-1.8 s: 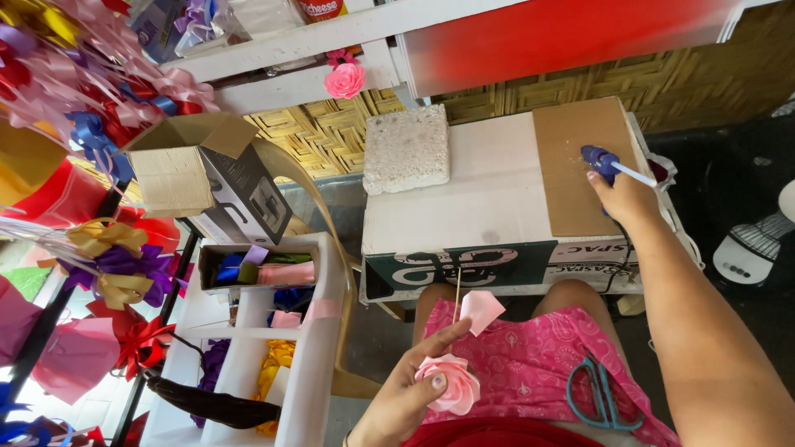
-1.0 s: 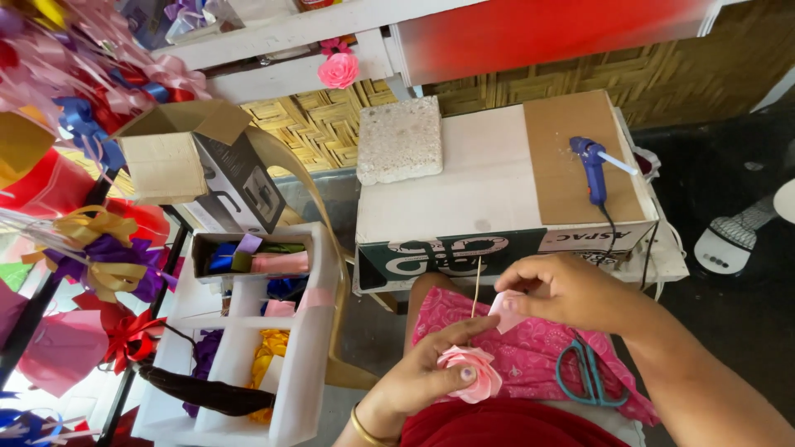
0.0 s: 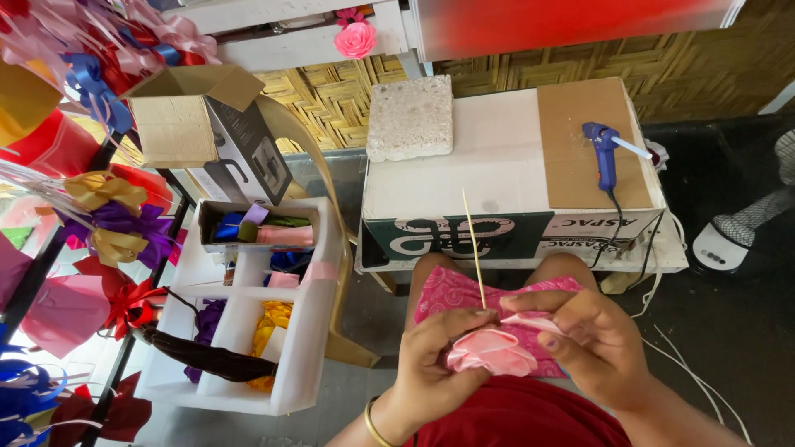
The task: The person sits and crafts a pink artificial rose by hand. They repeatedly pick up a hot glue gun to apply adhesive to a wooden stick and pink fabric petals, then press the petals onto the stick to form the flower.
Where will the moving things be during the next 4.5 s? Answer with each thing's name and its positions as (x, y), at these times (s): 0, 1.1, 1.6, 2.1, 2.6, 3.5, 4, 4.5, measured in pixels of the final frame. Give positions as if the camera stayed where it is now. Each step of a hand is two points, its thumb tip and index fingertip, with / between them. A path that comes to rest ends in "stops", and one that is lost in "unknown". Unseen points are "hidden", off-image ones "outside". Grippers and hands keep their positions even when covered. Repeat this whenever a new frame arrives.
pink fabric rose on wooden stick: (489, 351) (491, 358) (474, 331) (481, 317) (486, 317) (496, 344) (494, 344) (488, 321)
pink fabric petal: (534, 323) (516, 348) (501, 299) hidden hidden hidden hidden hidden
left hand: (493, 356)/(488, 318) (492, 360)/(481, 312) (476, 325)/(478, 325) (476, 310)/(477, 316) (484, 316)/(484, 296) (481, 338)/(488, 328) (471, 344)/(485, 327) (480, 318)/(480, 274)
right hand: (547, 337)/(556, 329) (523, 359)/(534, 356) (523, 310)/(506, 284) (515, 311)/(501, 302) (507, 343)/(503, 290) (505, 335)/(495, 322) (504, 336)/(495, 327) (502, 322)/(523, 333)

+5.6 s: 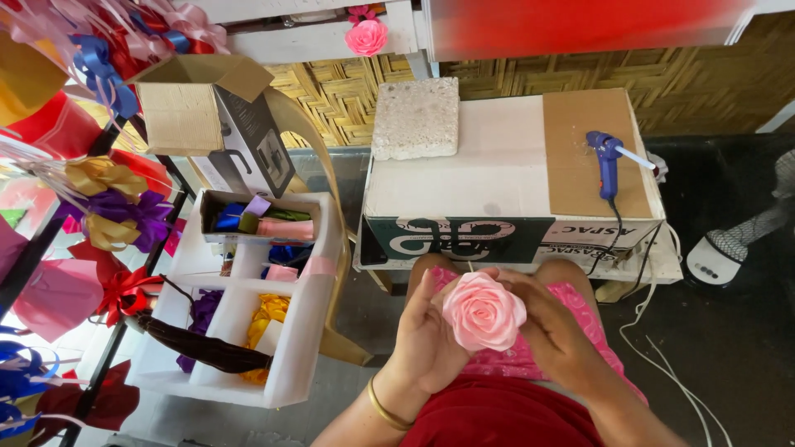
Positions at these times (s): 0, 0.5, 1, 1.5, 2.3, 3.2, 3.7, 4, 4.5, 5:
pink fabric rose on wooden stick: (483, 312) (492, 327) (493, 331) (497, 345) (463, 316) (507, 353) (501, 334) (495, 323) (501, 328) (500, 343)
left hand: (431, 272)/(496, 273) (427, 276)/(509, 282) (426, 277)/(515, 288) (450, 290)/(528, 314) (411, 266)/(489, 282) (502, 361)/(494, 325) (475, 341)/(480, 339) (470, 330)/(468, 341) (485, 347)/(478, 300) (494, 369)/(484, 319)
right hand: (508, 312)/(490, 277) (469, 333)/(451, 300) (509, 337)/(495, 322) (512, 305)/(493, 271) (540, 421)/(520, 404) (518, 349)/(515, 335) (511, 334)/(513, 335) (505, 328)/(510, 326) (517, 332)/(523, 325) (547, 346)/(541, 308)

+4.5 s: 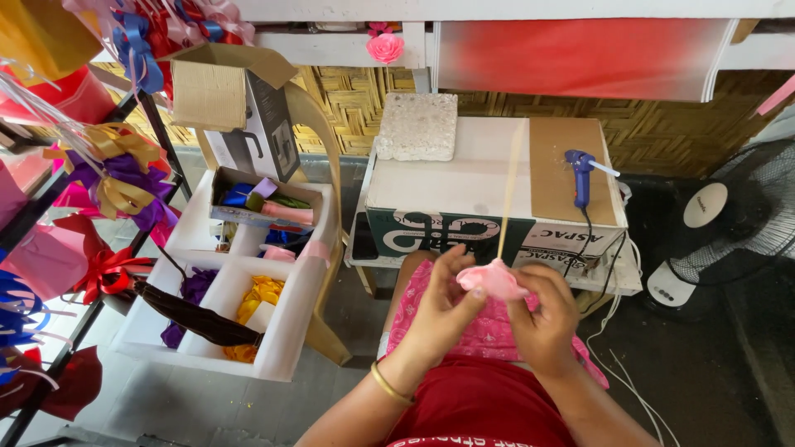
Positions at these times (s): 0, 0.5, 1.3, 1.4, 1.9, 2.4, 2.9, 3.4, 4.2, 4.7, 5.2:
pink fabric rose on wooden stick: (493, 281) (492, 289) (495, 294) (495, 294) (492, 307) (481, 298) (486, 302) (490, 301) (495, 316) (499, 294) (499, 296)
left hand: (480, 291)/(474, 259) (488, 305)/(481, 268) (477, 296)/(485, 274) (478, 297)/(484, 275) (475, 310)/(479, 266) (473, 301)/(471, 263) (481, 313)/(476, 280) (492, 326)/(487, 269) (494, 331)/(498, 276) (490, 308)/(482, 275) (488, 310)/(480, 283)
right hand: (506, 285)/(511, 279) (531, 294)/(528, 264) (517, 298)/(514, 277) (517, 297)/(514, 277) (511, 306)/(511, 282) (528, 334)/(536, 327) (530, 314)/(536, 295) (502, 310)/(496, 300) (503, 321)/(511, 323) (522, 297)/(519, 292) (521, 303)/(518, 303)

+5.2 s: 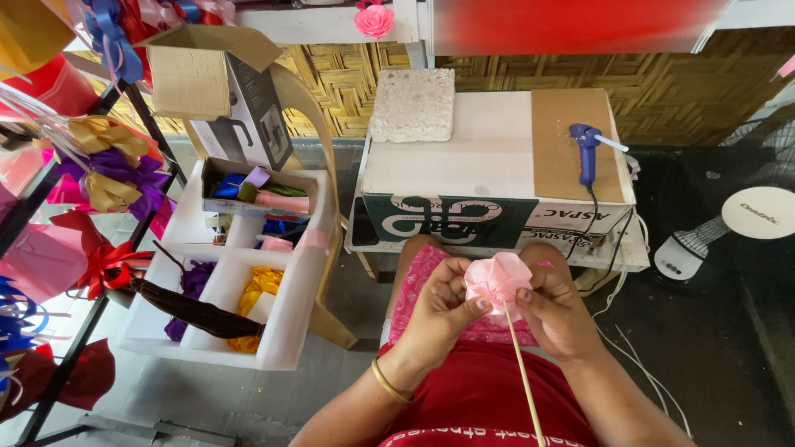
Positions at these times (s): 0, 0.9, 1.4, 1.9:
pink fabric rose on wooden stick: (498, 284) (516, 256) (504, 272) (512, 322)
left hand: (487, 301)/(479, 272) (500, 285)/(512, 283) (492, 281)/(485, 289) (505, 323)/(496, 319)
right hand: (522, 290)/(519, 291) (530, 281)/(536, 286) (549, 333)/(617, 268) (495, 346)/(573, 269)

